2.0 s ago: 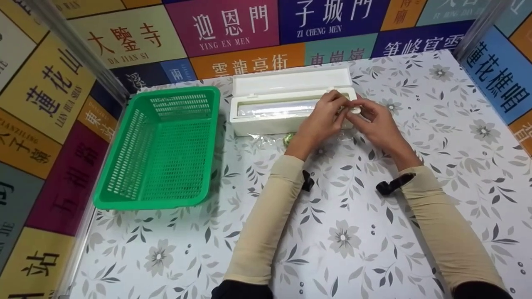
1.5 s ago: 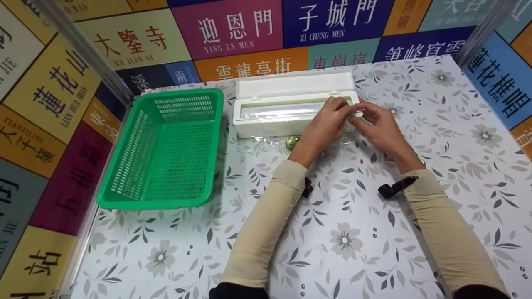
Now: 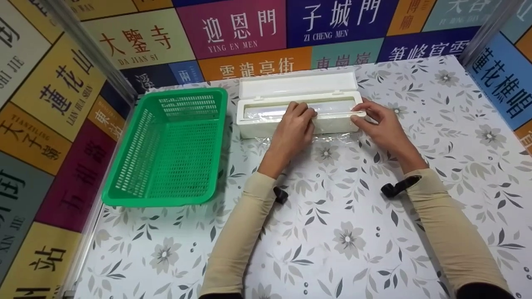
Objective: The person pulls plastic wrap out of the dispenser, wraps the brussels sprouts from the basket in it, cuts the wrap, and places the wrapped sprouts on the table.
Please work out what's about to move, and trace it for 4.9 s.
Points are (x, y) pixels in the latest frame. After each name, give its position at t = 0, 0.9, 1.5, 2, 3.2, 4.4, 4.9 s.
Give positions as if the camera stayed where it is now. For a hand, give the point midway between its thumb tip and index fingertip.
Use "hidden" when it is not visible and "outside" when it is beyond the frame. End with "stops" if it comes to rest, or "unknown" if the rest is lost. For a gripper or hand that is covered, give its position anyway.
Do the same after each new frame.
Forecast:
left hand: (316, 114) (294, 114) (290, 113) (281, 114) (272, 114) (258, 113) (252, 113)

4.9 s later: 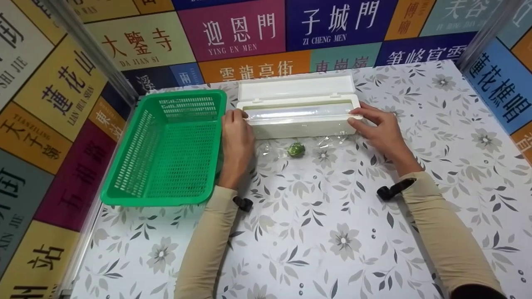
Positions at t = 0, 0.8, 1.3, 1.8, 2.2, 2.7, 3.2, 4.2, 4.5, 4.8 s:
sheet of clear plastic wrap: (306, 148) (306, 148) (306, 148) (303, 149) (304, 149) (303, 150) (304, 149) (295, 152) (296, 152) (299, 157)
left hand: (251, 115) (262, 119) (261, 127) (262, 140) (267, 154) (264, 158) (266, 159) (301, 146) stops
right hand: (356, 113) (357, 107) (353, 117) (357, 128) (359, 140) (354, 147) (355, 148) (306, 143) (306, 148) (307, 151)

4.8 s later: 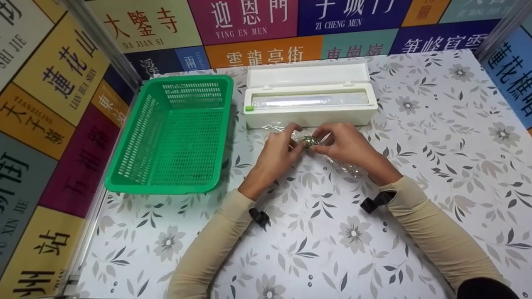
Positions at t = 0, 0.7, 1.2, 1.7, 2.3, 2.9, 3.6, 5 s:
brussels sprout: (309, 143) (320, 159) (318, 158) (314, 161) (317, 164) stops
sheet of clear plastic wrap: (312, 147) (320, 168) (319, 166) (316, 156) (320, 153) stops
left hand: (309, 135) (319, 148) (320, 142) (318, 155) (322, 160) (324, 161) (324, 150) (319, 148)
right hand: (317, 141) (328, 158) (329, 161) (327, 163) (328, 159) stops

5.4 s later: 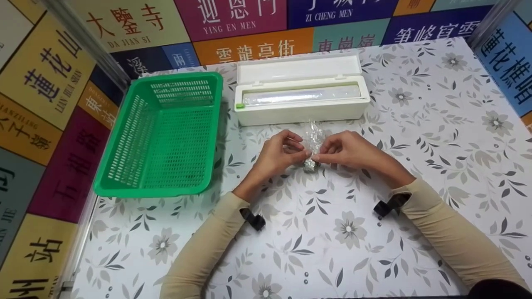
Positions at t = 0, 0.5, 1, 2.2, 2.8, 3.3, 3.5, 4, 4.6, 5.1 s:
brussels sprout: (310, 164) (309, 165) (310, 164) (310, 157) (310, 152) (308, 151) (309, 152) (313, 155) (311, 148) (312, 144)
right hand: (322, 154) (319, 152) (316, 150) (317, 145) (317, 140) (317, 149) (318, 152) (320, 145) (320, 142) (320, 139)

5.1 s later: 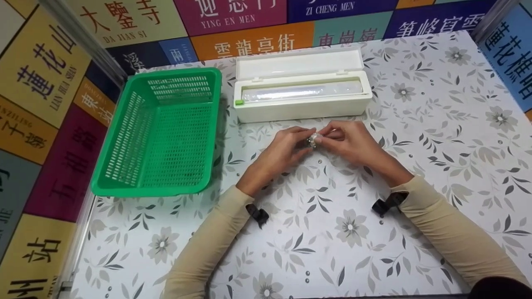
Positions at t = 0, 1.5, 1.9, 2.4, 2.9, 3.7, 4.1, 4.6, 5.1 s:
brussels sprout: (313, 141) (314, 149) (314, 150) (314, 152) (314, 152) (315, 152) (316, 153) (314, 148) (313, 155)
sheet of clear plastic wrap: (313, 141) (314, 149) (314, 150) (314, 152) (314, 152) (315, 152) (316, 153) (314, 148) (313, 155)
left hand: (320, 135) (319, 147) (316, 141) (318, 146) (321, 150) (319, 145) (320, 148) (315, 145) (314, 147)
right hand: (321, 135) (320, 147) (321, 146) (323, 146) (324, 147) (324, 149) (323, 152) (320, 145) (320, 154)

